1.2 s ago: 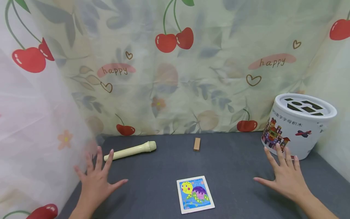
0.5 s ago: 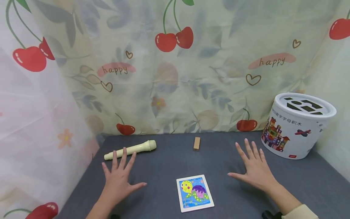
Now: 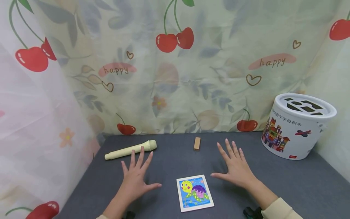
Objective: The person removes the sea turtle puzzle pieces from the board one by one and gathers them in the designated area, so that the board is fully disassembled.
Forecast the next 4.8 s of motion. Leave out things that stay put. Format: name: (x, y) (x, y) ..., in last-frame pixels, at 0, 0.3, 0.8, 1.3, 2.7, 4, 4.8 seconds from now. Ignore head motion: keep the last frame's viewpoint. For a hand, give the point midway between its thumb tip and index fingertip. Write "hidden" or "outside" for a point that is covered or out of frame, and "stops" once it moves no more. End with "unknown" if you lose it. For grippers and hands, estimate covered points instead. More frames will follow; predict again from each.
left hand: (158, 166) (165, 168) (180, 182) (184, 189) (187, 201) stops

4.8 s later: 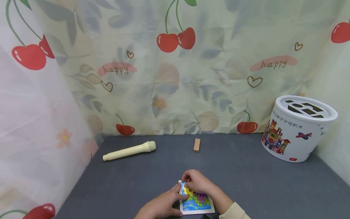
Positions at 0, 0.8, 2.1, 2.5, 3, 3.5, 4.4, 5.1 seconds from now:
blue corner puzzle piece with yellow turtle head: (186, 187) (187, 185) (219, 171) (221, 174) stops
right hand: (183, 182) (185, 179) (216, 166) (218, 169) (218, 171) (217, 167) (193, 179) (192, 181)

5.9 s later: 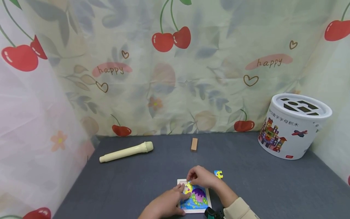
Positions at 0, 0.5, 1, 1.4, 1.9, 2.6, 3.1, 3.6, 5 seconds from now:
blue and yellow edge puzzle piece: (190, 185) (191, 185) (192, 184) (197, 181) (210, 175) (225, 172) (230, 173) stops
right hand: (188, 180) (190, 180) (190, 178) (194, 174) (209, 168) (223, 166) (227, 168) (227, 169) (226, 171)

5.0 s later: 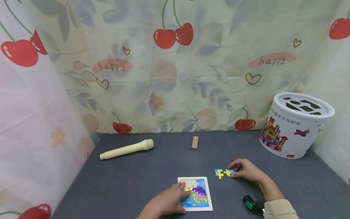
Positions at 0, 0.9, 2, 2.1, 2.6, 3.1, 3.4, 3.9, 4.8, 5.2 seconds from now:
left hand: (190, 199) (196, 200) (199, 200) stops
right hand: (226, 170) (211, 166) (197, 179) stops

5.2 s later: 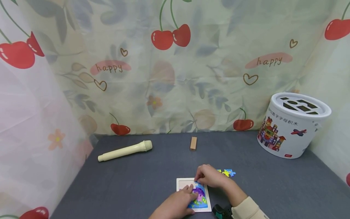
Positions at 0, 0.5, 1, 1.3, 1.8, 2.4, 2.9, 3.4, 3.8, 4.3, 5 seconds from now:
blue corner puzzle piece with pink spot: (200, 185) (200, 185) (200, 183) (199, 183) (209, 181) (230, 174) (239, 171) stops
right hand: (195, 178) (194, 177) (198, 178) (198, 178) (207, 174) (227, 168) (235, 164) (237, 165) (238, 166) (237, 168) (237, 170)

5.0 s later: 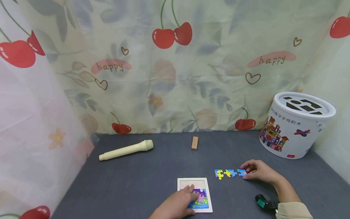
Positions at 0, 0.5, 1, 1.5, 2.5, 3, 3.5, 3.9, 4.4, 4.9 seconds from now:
blue puzzle piece with yellow turtle neck: hidden (186, 193) (186, 193) (186, 193) (186, 193) (185, 193) (185, 193) (185, 192) (190, 191) (205, 188)
left hand: (198, 201) (187, 193) (184, 191) stops
right hand: (239, 170) (235, 162) (214, 167) (193, 181) (187, 189) (187, 188) (187, 188) (187, 187) (191, 184) (206, 181)

